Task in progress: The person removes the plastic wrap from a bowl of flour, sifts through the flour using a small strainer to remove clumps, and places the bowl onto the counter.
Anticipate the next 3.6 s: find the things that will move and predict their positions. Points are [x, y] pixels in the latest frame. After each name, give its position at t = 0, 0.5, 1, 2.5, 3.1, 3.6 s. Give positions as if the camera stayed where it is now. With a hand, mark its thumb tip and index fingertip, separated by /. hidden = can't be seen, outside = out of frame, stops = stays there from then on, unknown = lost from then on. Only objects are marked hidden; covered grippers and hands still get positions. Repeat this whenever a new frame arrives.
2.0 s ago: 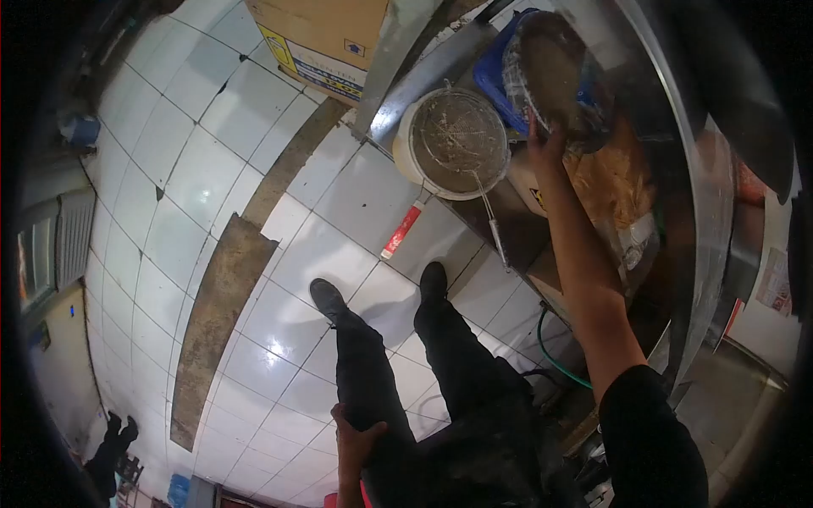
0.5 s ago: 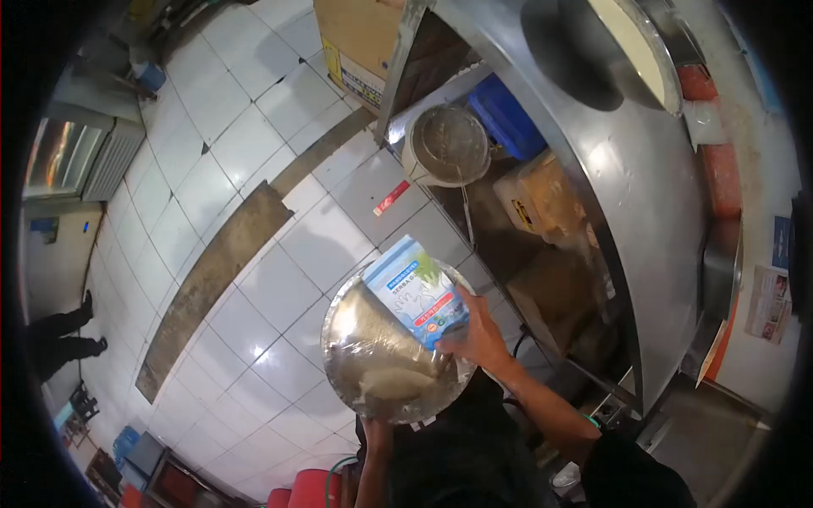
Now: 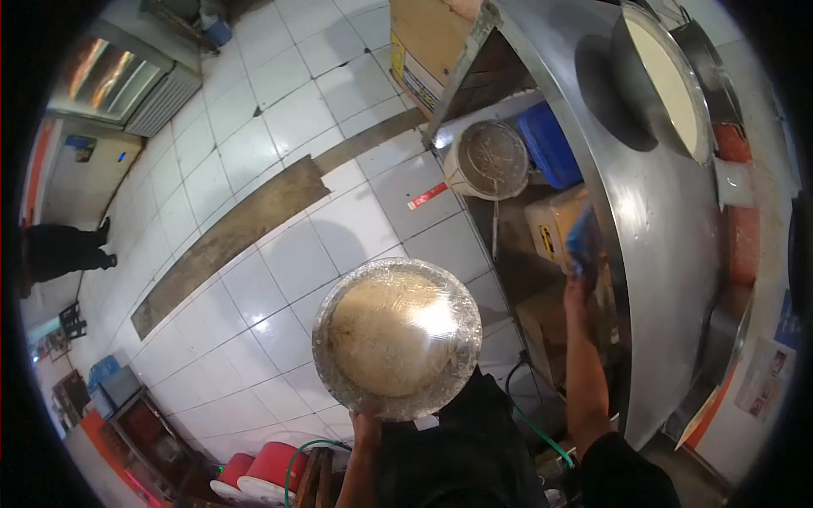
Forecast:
large metal bowl of flour: [396, 338] [410, 355] hidden [709, 346] [723, 341] [692, 328]
clear plastic wrap: [396, 335] [410, 349] hidden [710, 343] [724, 340] [692, 327]
blue and white packet: [583, 241] [602, 289] [616, 338] hidden hidden hidden
left hand: [377, 414]/[375, 401] [380, 431]/[378, 418] unknown

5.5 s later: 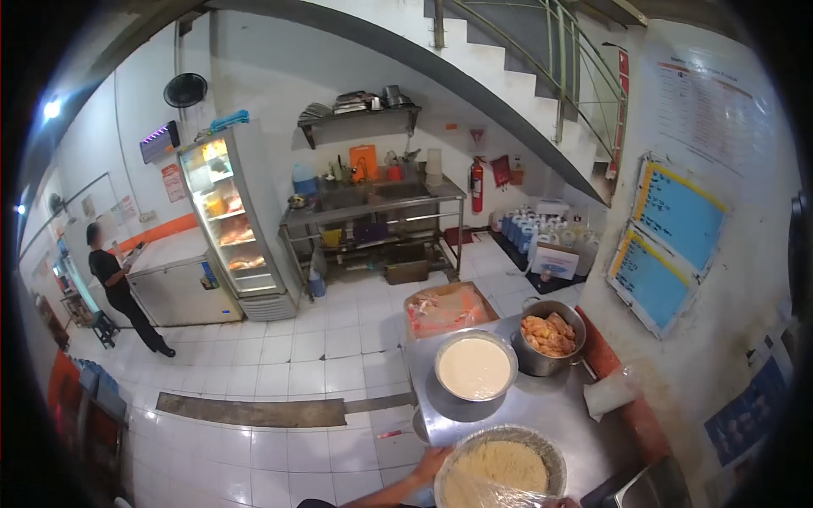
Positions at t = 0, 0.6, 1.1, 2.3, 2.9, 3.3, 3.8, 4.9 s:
large metal bowl of flour: [500, 474] [491, 480] [494, 486] [510, 481] [514, 483] [514, 482] [500, 507] [538, 468]
clear plastic wrap: [493, 489] [468, 491] outside outside outside [436, 502] [434, 493] [293, 466]
left hand: [457, 443]/[459, 448] [448, 438]/[455, 448] [436, 456]/[438, 461] [451, 498]/[440, 480] [429, 506]/[434, 493] [423, 506]/[414, 499] [420, 498]/[419, 501] [266, 461]/[269, 462]
right hand: [558, 496]/[563, 492] [563, 490]/[556, 484] outside outside outside outside outside [443, 476]/[455, 471]

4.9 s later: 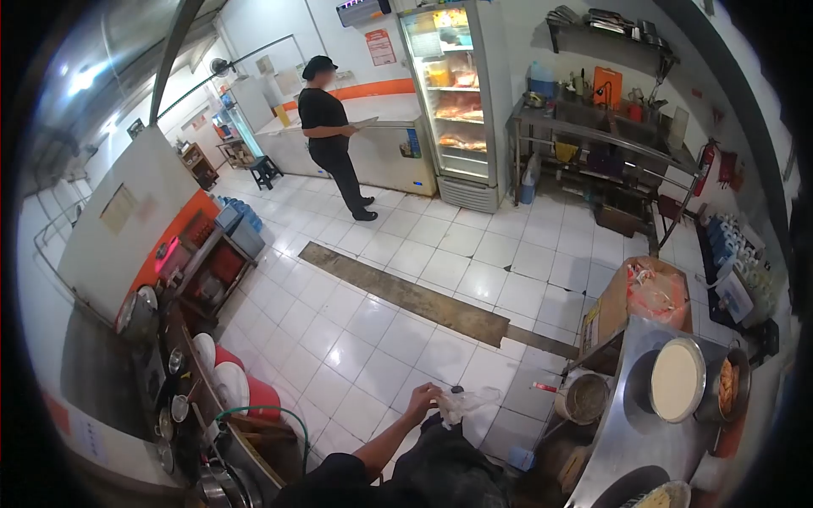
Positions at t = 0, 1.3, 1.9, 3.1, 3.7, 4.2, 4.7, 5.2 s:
clear plastic wrap: [462, 404] [518, 367] [649, 282] hidden hidden hidden hidden hidden
blue and white packet: [521, 457] [521, 457] hidden [581, 451] hidden hidden hidden hidden
small wire strainer with metal handle: [586, 398] [586, 398] [586, 398] [586, 398] [586, 398] [586, 398] [536, 435] outside
left hand: [438, 392]/[440, 393] [482, 332]/[486, 331] [432, 347]/[434, 347] [450, 402]/[456, 396] [440, 389]/[444, 387] [547, 426]/[543, 431] [484, 443]/[484, 442] outside/[601, 505]
right hand: [597, 483]/[605, 480] [527, 366]/[529, 364] [592, 330]/[596, 331] [570, 457]/[575, 462] [498, 443]/[504, 458] [452, 458]/[452, 464] [515, 438]/[519, 434] outside

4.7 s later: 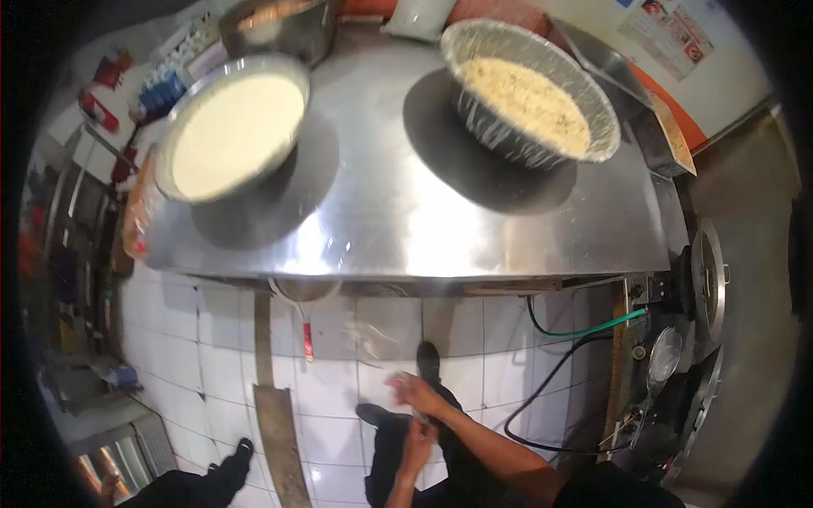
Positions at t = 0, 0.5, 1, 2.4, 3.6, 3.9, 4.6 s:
large metal bowl of flour: [530, 95] [530, 95] [555, 150] outside hidden hidden [38, 290]
small wire strainer with metal handle: [380, 340] [636, 375] [674, 300] outside [99, 439] [73, 385] [60, 279]
left hand: [425, 426]/[423, 424] [556, 200]/[517, 212] [590, 241]/[557, 220] unknown
right hand: [398, 388]/[389, 381] [634, 428]/[635, 417] [686, 336]/[691, 317] unknown

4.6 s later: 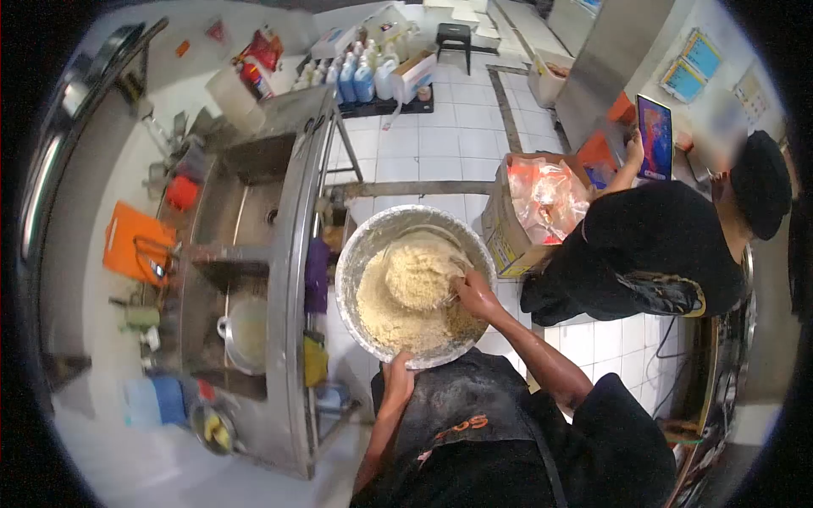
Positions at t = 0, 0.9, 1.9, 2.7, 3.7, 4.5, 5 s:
large metal bowl of flour: [415, 286] [449, 135] [505, 93] [500, 91] [502, 103] stops
small wire strainer with metal handle: [423, 271] [467, 129] [558, 126] [549, 153] [511, 87] [495, 91] [493, 97]
left hand: [411, 356]/[408, 342] [411, 161]/[413, 163] [467, 79]/[470, 85] [466, 76]/[466, 80] [472, 85]/[477, 94] stops
right hand: [454, 280]/[456, 274] [485, 142]/[488, 143] [539, 126]/[546, 135] [544, 164]/[561, 164] [510, 101]/[525, 91] [493, 101]/[511, 99] [491, 104]/[506, 112]

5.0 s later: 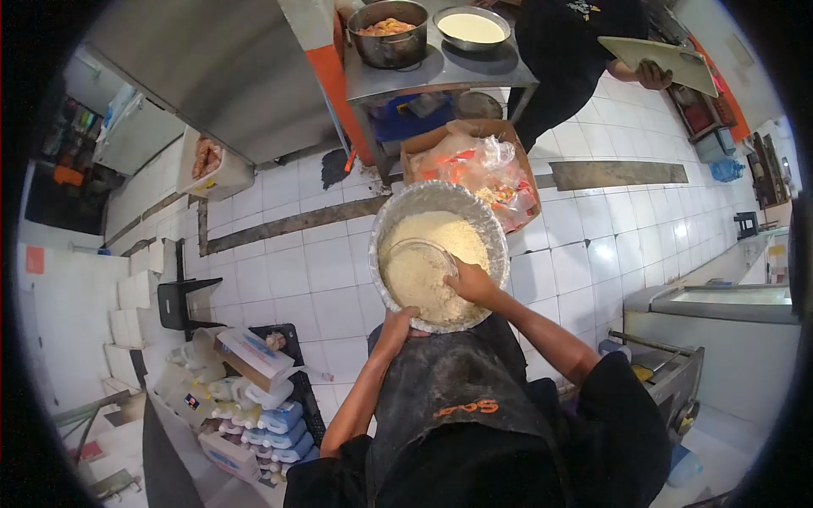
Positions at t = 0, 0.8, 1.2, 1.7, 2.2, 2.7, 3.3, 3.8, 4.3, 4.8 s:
large metal bowl of flour: [440, 257] [437, 253] [440, 252] [441, 251] [441, 248] [430, 241] [441, 229] [440, 214] [434, 209] [432, 208]
small wire strainer with metal handle: [418, 273] [450, 245] [449, 247] [449, 254] [455, 243] [445, 248] [452, 219] [448, 204] [452, 197] [454, 195]
left hand: [416, 308]/[416, 302] [413, 314]/[416, 306] [414, 313]/[419, 307] [415, 317]/[414, 304] [416, 312]/[419, 304] [411, 306]/[414, 297] [416, 281]/[416, 271] [408, 246]/[411, 243] [396, 232]/[398, 228] [388, 232]/[394, 228]
right hand: [448, 277]/[449, 252] [476, 263]/[474, 257] [476, 269]/[474, 268] [479, 267]/[475, 262] [478, 263]/[475, 255] [469, 254]/[465, 246] [475, 229]/[474, 224] [468, 210]/[470, 208] [459, 210]/[467, 210] [460, 218]/[462, 221]

